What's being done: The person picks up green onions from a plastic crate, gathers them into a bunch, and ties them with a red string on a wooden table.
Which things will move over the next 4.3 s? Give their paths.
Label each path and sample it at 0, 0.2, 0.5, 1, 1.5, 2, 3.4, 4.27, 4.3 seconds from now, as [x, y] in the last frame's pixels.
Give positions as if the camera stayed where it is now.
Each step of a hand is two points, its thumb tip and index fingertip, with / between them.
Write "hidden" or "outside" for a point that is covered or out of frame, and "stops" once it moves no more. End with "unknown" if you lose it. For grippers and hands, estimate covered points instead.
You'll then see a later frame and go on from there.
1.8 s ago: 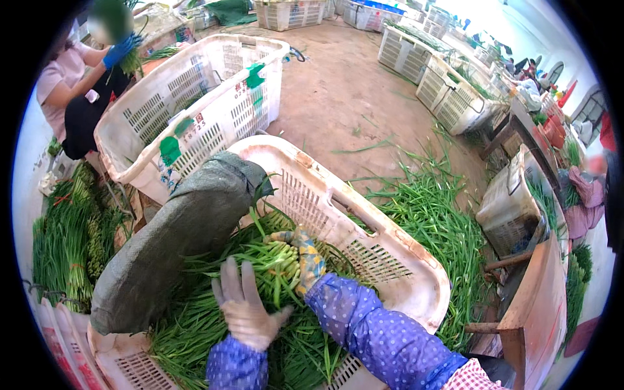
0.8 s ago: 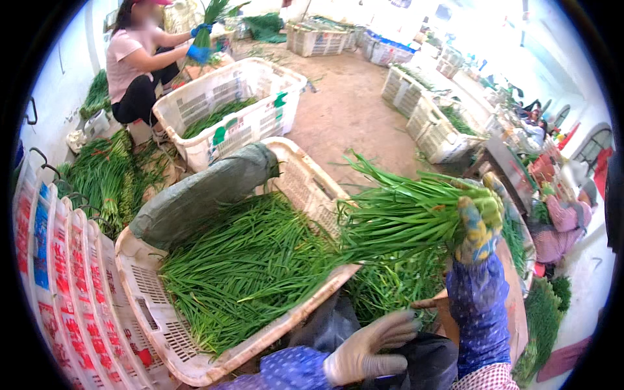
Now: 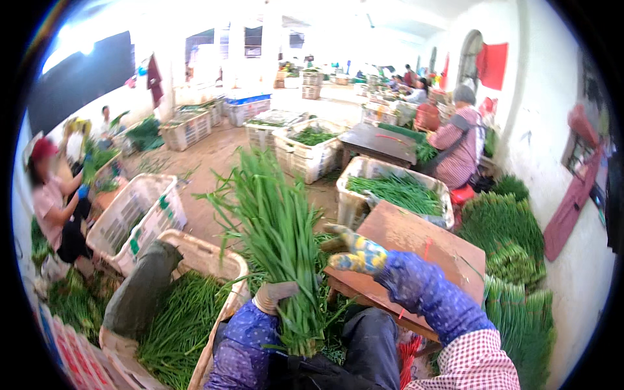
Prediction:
bunch of green onions: [281, 249] [343, 197] [348, 193] [349, 151] [364, 164] [249, 267] [285, 366] [286, 362] [286, 361]
left hand: [297, 288]/[311, 268] [361, 265]/[358, 247] [371, 256]/[370, 247] [326, 254]/[333, 239] [319, 263]/[321, 262] [278, 274]/[280, 263] outside/[295, 379] [297, 389]/[287, 365] outside/[287, 366]
right hand: [330, 264]/[324, 230] [338, 232]/[349, 177] [346, 228]/[359, 189] [335, 170]/[342, 148] [355, 138]/[352, 142] [292, 233]/[275, 223] [315, 263]/[313, 270] [299, 343]/[293, 325] [299, 342]/[294, 326]

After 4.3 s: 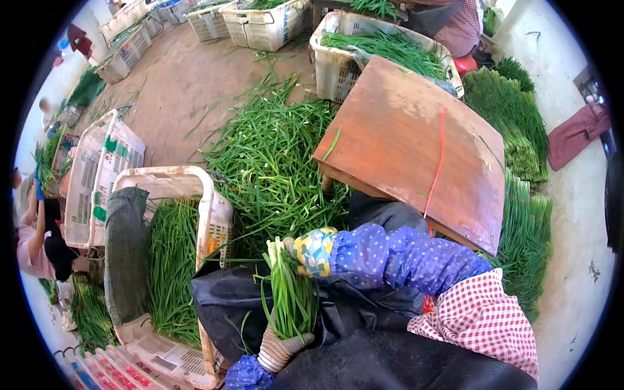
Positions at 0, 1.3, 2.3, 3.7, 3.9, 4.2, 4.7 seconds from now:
bunch of green onions: [292, 298] [290, 308] [263, 308] [290, 310] [298, 311] [279, 245] [259, 156]
left hand: [313, 337]/[294, 301] [291, 353]/[296, 309] [280, 346]/[272, 315] [268, 289]/[269, 278] [280, 291]/[282, 281] [179, 305]/[154, 277] [300, 218]/[332, 177]
right hand: [301, 268]/[290, 245] [261, 240]/[260, 243] [287, 280]/[284, 275] [286, 265]/[272, 226] [293, 282]/[273, 222] [340, 123]/[335, 105] [319, 129]/[322, 97]

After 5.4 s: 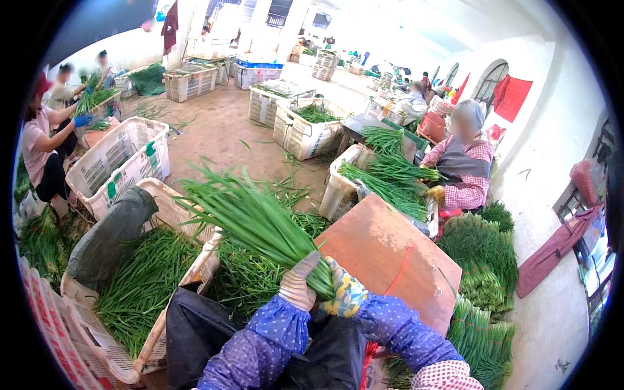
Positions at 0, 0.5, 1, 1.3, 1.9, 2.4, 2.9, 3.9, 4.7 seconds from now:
bunch of green onions: [265, 229] [300, 213] [331, 266] [375, 264] [391, 264] [389, 243] stops
bunch of green onions: hidden hidden hidden hidden hidden hidden hidden [143, 291] [141, 306]
white plastic crate: [144, 278] [144, 278] [144, 278] [144, 278] [144, 278] [147, 280] [146, 282] [152, 291] [143, 289]
left hand: [313, 258]/[315, 251] [337, 305]/[334, 286] [317, 238]/[333, 233] [301, 201]/[309, 198] [132, 288]/[127, 281] [177, 340]/[165, 328] [109, 332]/[99, 313] [133, 325]/[124, 315] [128, 320]/[119, 312]
right hand: [319, 303]/[327, 260] [337, 260]/[325, 252] [383, 299]/[385, 276] [424, 300]/[425, 280] [411, 308]/[423, 285] [260, 254]/[254, 236] [205, 256]/[206, 250] [209, 259]/[207, 251] [150, 313]/[144, 307]

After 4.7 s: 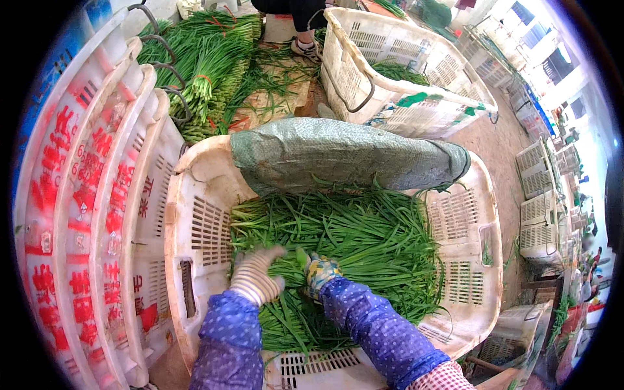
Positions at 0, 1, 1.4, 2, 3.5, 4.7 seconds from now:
bunch of green onions: [307, 265] [303, 293] [288, 292] [361, 304] outside hidden
left hand: [275, 278]/[268, 248] [239, 262]/[266, 267] [250, 258]/[280, 249] [353, 286]/[379, 285] unknown
right hand: [306, 273]/[302, 254] [336, 327]/[322, 285] [297, 324]/[263, 258] [348, 325]/[348, 281] outside unknown

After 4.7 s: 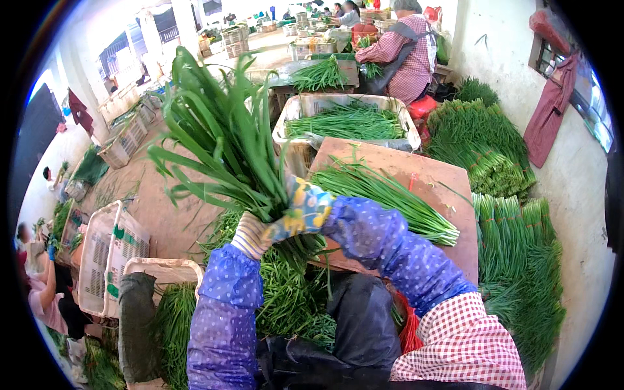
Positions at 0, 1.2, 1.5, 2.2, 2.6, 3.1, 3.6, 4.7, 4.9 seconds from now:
bunch of green onions: [244, 166] [253, 141] [251, 109] [207, 332] [253, 373] [259, 372] [259, 369] stops
left hand: [271, 201]/[281, 188] [269, 280]/[276, 279] [280, 314]/[270, 300] [215, 355]/[225, 341] outside/[263, 378] outside/[280, 385] outside/[282, 385] [255, 386]/[268, 377] [262, 389]/[269, 378]
right hand: [268, 239]/[257, 159] [236, 152]/[231, 141] [253, 129]/[231, 123] [256, 371]/[235, 360] [265, 309]/[247, 316] [286, 310]/[276, 296] [285, 291]/[286, 293] [268, 365]/[269, 338] [267, 363]/[270, 342]

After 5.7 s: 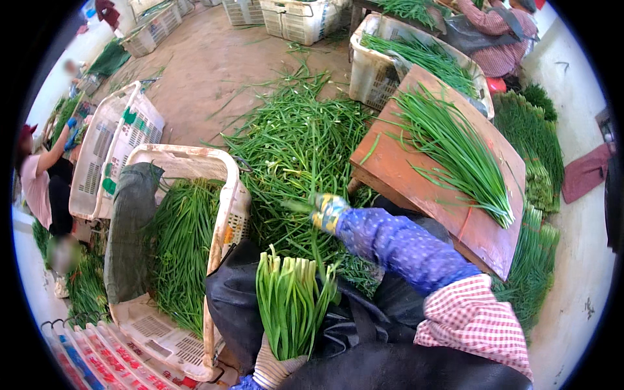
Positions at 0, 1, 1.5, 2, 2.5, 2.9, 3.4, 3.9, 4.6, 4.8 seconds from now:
bunch of green onions: [291, 306] [294, 306] [292, 309] [253, 323] [260, 321] [268, 317] [271, 320] [276, 320] [269, 322] [290, 319]
left hand: [311, 357]/[296, 326] [303, 346]/[297, 326] [307, 358]/[287, 327] [278, 372]/[268, 346] [285, 370]/[270, 341] [293, 366]/[272, 338] [287, 363]/[279, 335] [262, 353]/[271, 333] [258, 354]/[263, 333] [270, 354]/[273, 329]
right hand: [312, 218]/[311, 203] [289, 264]/[278, 263] [281, 231]/[281, 231] [298, 224]/[292, 208] [308, 213]/[306, 207] [293, 259]/[291, 263] [280, 292]/[264, 278] [290, 267]/[283, 262] [331, 245]/[306, 252] [304, 241]/[259, 265]

